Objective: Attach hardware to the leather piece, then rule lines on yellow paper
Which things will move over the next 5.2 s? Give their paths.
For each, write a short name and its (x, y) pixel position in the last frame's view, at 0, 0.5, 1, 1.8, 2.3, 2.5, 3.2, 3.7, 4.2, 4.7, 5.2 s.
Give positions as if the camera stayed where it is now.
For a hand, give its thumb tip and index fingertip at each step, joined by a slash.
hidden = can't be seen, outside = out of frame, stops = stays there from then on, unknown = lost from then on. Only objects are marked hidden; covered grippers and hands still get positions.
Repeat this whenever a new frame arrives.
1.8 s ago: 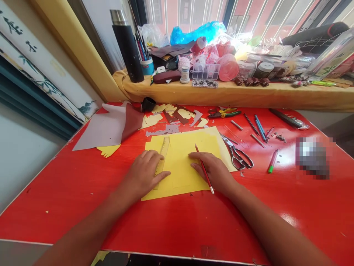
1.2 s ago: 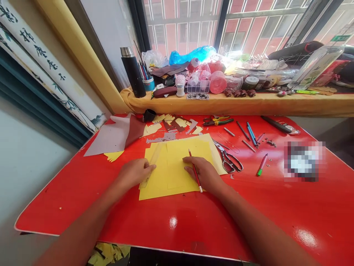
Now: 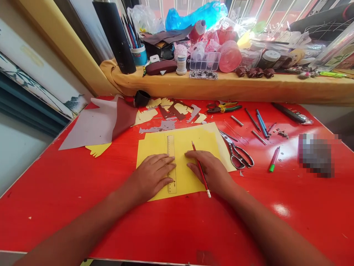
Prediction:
clear plastic ruler: (171, 164) (172, 164) (183, 164) (181, 174) (183, 175) (188, 181) (173, 166) (166, 190) stops
red pencil: (201, 169) (201, 168) (202, 167) (212, 163) (209, 163) (208, 163) (207, 164) stops
left hand: (172, 177)/(177, 167) (168, 170)/(177, 165) (178, 165)/(171, 160) (169, 170)/(174, 167) (170, 172)/(176, 169) (170, 178)/(178, 173) (168, 167)/(172, 156) (176, 148)/(178, 134) (175, 123)/(174, 111) (185, 126)/(185, 114) (181, 124)/(184, 111)
right hand: (190, 163)/(185, 156) (190, 163)/(185, 157) (190, 162)/(187, 155) (198, 153)/(196, 151) (196, 155)/(194, 153) (195, 156)/(193, 153) (194, 157)/(192, 153) stops

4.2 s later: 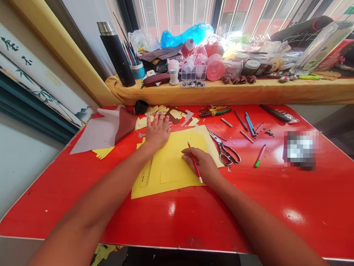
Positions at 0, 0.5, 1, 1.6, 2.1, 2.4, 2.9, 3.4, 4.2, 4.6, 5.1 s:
clear plastic ruler: (147, 170) (147, 170) (147, 170) (155, 167) (145, 162) (146, 163) (141, 177) (164, 165) (158, 159) stops
left hand: (169, 127)/(168, 116) (178, 129)/(178, 119) (173, 127)/(177, 117) (150, 142)/(144, 141) (141, 156)/(138, 158) (142, 157)/(136, 159) (150, 152)/(146, 150) (166, 155)/(166, 155) (167, 168)/(168, 156) stops

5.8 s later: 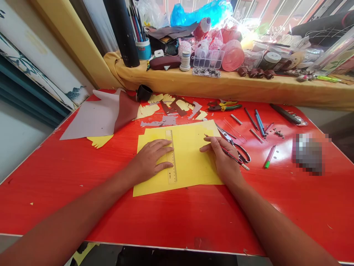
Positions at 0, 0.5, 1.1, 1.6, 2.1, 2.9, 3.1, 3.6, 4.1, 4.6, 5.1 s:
red pencil: (227, 152) (228, 151) (215, 155) (213, 156) (212, 156) (211, 157) (211, 157) (213, 157) (211, 145) (199, 133) (194, 136)
right hand: (211, 137)/(204, 139) (213, 136)/(206, 139) (200, 146)/(197, 146) (198, 148)/(196, 146) (198, 149)/(195, 147) (197, 149)/(195, 148) (197, 149)/(194, 148) (199, 147)/(195, 146) (191, 135)/(184, 137) (184, 125)/(181, 133) (181, 129)/(179, 136)

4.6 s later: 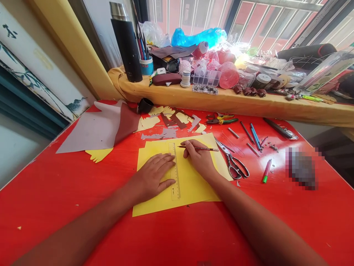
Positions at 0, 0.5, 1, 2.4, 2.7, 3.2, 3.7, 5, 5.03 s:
clear plastic ruler: (174, 171) (174, 171) hidden (174, 171) (175, 171) (175, 170) (175, 171) (162, 169) (161, 168)
red pencil: (199, 149) (194, 151) (193, 152) (199, 179) (203, 190) (208, 202) (210, 204) (192, 177) (193, 176)
right hand: (185, 141)/(181, 148) (183, 144)/(180, 151) (182, 145)/(179, 149) (185, 170)/(182, 179) (189, 181)/(185, 190) (192, 191)/(188, 201) (193, 193)/(189, 204) (186, 176)/(181, 163) (186, 176)/(181, 163)

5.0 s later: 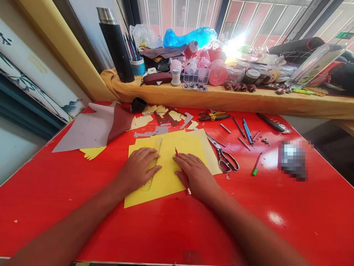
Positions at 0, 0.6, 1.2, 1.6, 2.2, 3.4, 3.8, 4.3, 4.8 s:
clear plastic ruler: (153, 164) (148, 153) (146, 155) (167, 158) (166, 155) (168, 131) (176, 142) (180, 157) (179, 167)
red pencil: (183, 171) (182, 170) (181, 170) (182, 168) (211, 151) (190, 162) (197, 158) (219, 151) (202, 169)
left hand: (161, 165)/(161, 157) (145, 158)/(141, 157) (142, 156)/(136, 156) (161, 161)/(153, 163) (161, 162)/(155, 165) (172, 140)/(165, 145) (178, 138)/(171, 143) (159, 149)/(153, 149) (168, 162)/(168, 162)
right hand: (176, 171)/(171, 158) (176, 169)/(172, 157) (175, 169)/(172, 156) (175, 167)/(173, 155) (204, 146)/(201, 139) (172, 155)/(169, 151) (181, 152)/(181, 153) (203, 147)/(204, 152) (192, 163)/(187, 159)

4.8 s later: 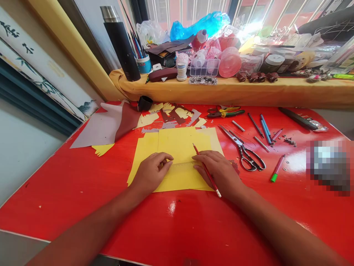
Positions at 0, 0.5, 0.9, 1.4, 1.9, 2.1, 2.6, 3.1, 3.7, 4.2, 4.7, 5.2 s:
left hand: (171, 162)/(172, 161) (173, 163)/(173, 164) (171, 173)/(171, 166) (170, 173)/(174, 164) (168, 165)/(174, 161) (169, 167)/(174, 161) (170, 169)/(174, 161) stops

